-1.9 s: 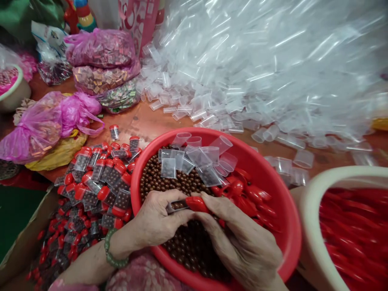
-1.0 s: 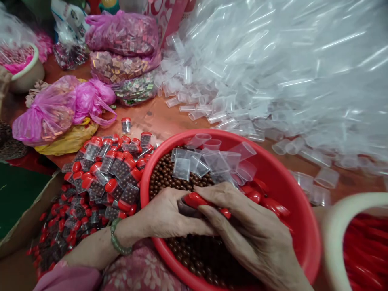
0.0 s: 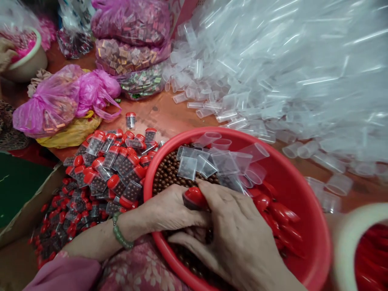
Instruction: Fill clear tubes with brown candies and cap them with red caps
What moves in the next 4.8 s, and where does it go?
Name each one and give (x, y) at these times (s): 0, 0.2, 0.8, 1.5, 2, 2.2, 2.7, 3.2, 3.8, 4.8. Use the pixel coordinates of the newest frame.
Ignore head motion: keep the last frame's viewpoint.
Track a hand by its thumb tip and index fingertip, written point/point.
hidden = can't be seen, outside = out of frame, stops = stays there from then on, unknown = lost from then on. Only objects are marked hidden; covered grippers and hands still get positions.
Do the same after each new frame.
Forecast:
clear plastic tube: (193, 204) (194, 205) (194, 212) hidden hidden hidden hidden hidden hidden hidden
red cap: (195, 195) (195, 196) (194, 203) hidden hidden hidden hidden hidden hidden hidden
clear plastic tube: (187, 167) (187, 167) (187, 167) (187, 167) (198, 156) (199, 153) hidden hidden (222, 194) (213, 185)
red cap: hidden hidden hidden hidden hidden hidden hidden (253, 198) (276, 209) (238, 196)
left hand: (242, 235)/(208, 225) (236, 234)/(208, 226) (233, 228)/(206, 227) (165, 184)/(173, 180) (185, 167)/(201, 167) (187, 164)/(197, 165) (189, 192)/(193, 189) (199, 204)/(216, 204) (239, 221)/(249, 202) (259, 199)/(227, 190)
right hand: (176, 224)/(194, 184) (184, 214)/(192, 183) (183, 228)/(194, 189) (213, 193)/(204, 185) unknown

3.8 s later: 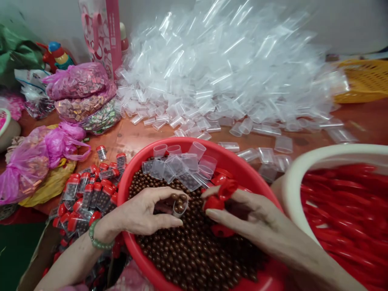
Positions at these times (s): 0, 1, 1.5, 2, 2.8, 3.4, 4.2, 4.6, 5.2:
clear plastic tube: (173, 205) (164, 200) (159, 196) (161, 202) (160, 199) (163, 199) (162, 198) (161, 200) (162, 202)
red cap: (214, 204) (184, 203) (180, 199) (171, 206) (165, 191) (171, 188) (181, 192) (165, 180) (161, 190)
left hand: (186, 227)/(194, 204) (187, 204)/(179, 199) (178, 200)/(171, 196) (187, 206)/(171, 204) (184, 210)/(181, 207) (184, 212)/(181, 204) (179, 210)/(177, 204) (171, 219)/(183, 204) (182, 215)/(179, 215)
right hand: (205, 209)/(201, 207) (191, 203)/(190, 182) (196, 204)/(189, 199) (176, 210)/(169, 203) (176, 195)/(163, 192) (176, 192)/(165, 186) (184, 198)/(173, 191) (163, 181)/(164, 175) (161, 189)/(164, 189)

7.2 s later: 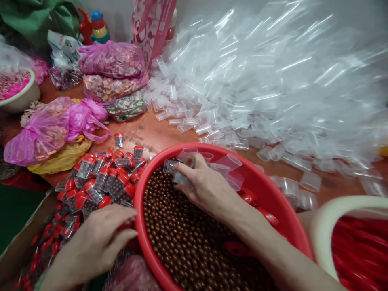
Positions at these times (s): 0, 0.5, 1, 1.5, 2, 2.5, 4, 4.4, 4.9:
clear plastic tube: (181, 175) (178, 199) (189, 217) (182, 203) (189, 214) (186, 209) (197, 209) (196, 219) (194, 220)
red cap: hidden hidden hidden hidden (249, 209) (235, 220) (231, 212) (231, 214) (229, 228)
left hand: (134, 228)/(141, 217) (156, 214)/(176, 209) (174, 220)/(193, 204) (183, 205)/(188, 201) (192, 220)/(196, 213) (192, 222)/(196, 216) (212, 218)/(210, 211) (208, 232)/(209, 222) (206, 229)/(206, 223)
right hand: (180, 182)/(173, 171) (183, 211)/(167, 198) (188, 211)/(174, 220) (236, 217)/(227, 203) (244, 209)/(238, 204) (232, 220)/(233, 213) (231, 218)/(228, 198) (230, 218)/(233, 205) (234, 236)/(225, 226)

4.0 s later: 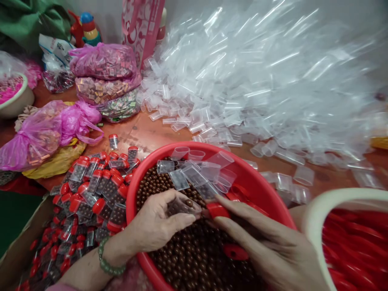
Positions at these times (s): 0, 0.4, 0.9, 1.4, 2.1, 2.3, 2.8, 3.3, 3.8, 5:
clear plastic tube: (184, 209) (182, 218) (180, 218) (185, 223) (176, 216) (174, 216) (173, 225) (143, 278) hidden hidden
red cap: (217, 210) (216, 212) (213, 226) (202, 218) (183, 205) (180, 205) (176, 208) (149, 258) hidden hidden
clear plastic tube: (179, 179) (179, 179) (179, 179) (179, 179) (179, 179) (179, 179) (179, 179) (179, 179) (173, 176) (176, 207)
left hand: (198, 218)/(198, 210) (195, 231)/(197, 221) (193, 228)/(194, 222) (208, 242)/(204, 234) (200, 229)/(192, 219) (202, 229)/(193, 221) (179, 201)/(189, 222) (144, 242)/(154, 269) (86, 252)/(89, 246) (170, 209)/(163, 183)
right hand: (218, 216)/(214, 197) (215, 217)/(217, 204) (218, 234)/(208, 225) (202, 219)/(199, 214) (171, 225)/(180, 195) (171, 223)/(175, 193) (165, 224)/(171, 201) (165, 263)/(154, 234) (173, 182)/(178, 177) (176, 217)/(161, 198)

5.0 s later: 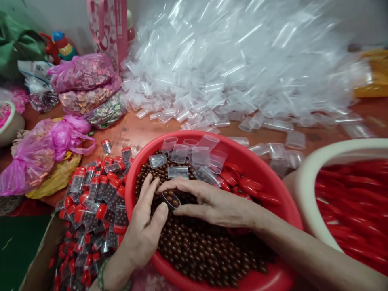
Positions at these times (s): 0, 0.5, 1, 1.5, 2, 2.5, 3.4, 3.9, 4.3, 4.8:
clear plastic tube: (171, 199) (180, 207) (172, 211) (181, 209) (200, 228) (194, 227) (197, 223) (204, 236) (198, 230) (198, 231)
red cap: hidden hidden hidden (237, 207) (253, 209) (220, 231) (219, 228) (209, 221) (227, 226) (224, 230)
left hand: (165, 202)/(158, 179) (186, 214)/(193, 200) (177, 215)/(186, 209) (187, 214)/(191, 207) (225, 237)/(218, 228) (237, 239)/(211, 224) (220, 239)/(212, 214) (237, 253)/(221, 253) (236, 247)/(216, 237) (224, 249)/(217, 243)
right hand: (173, 208)/(156, 193) (184, 212)/(166, 202) (234, 195)/(222, 187) (231, 209)/(235, 211) (248, 216)/(246, 208) (232, 244)/(222, 223) (221, 233)/(218, 228) (209, 219)/(205, 218) (226, 228)/(220, 222) (226, 236)/(216, 231)

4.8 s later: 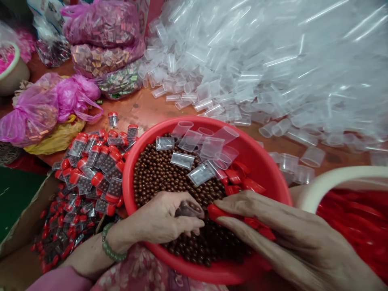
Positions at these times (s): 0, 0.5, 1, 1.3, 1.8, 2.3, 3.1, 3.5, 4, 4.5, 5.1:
clear plastic tube: (189, 211) (193, 211) (195, 211) (184, 202) (181, 197) (181, 193) (180, 196) (181, 195) (176, 197) (177, 191) (177, 194)
red cap: (219, 213) (223, 211) (230, 201) (236, 200) (200, 195) (203, 186) (186, 174) (188, 175) (221, 165) (226, 163) (217, 167)
left hand: (209, 230)/(203, 224) (213, 230)/(210, 225) (229, 238)/(211, 222) (203, 219)/(199, 214) (199, 211)/(195, 208) (196, 206)/(196, 202) (174, 215)/(199, 209) (183, 207)/(201, 206) (190, 201)/(195, 195) (188, 198)/(190, 196) (190, 205)/(199, 200)
right hand: (219, 219)/(210, 213) (227, 216)/(222, 209) (231, 208)/(238, 196) (234, 207)/(244, 192) (210, 203)/(205, 192) (203, 191)/(201, 181) (186, 173)/(187, 172) (188, 175)/(188, 170) (222, 163)/(224, 158) (226, 160)/(226, 157) (215, 165)/(215, 160)

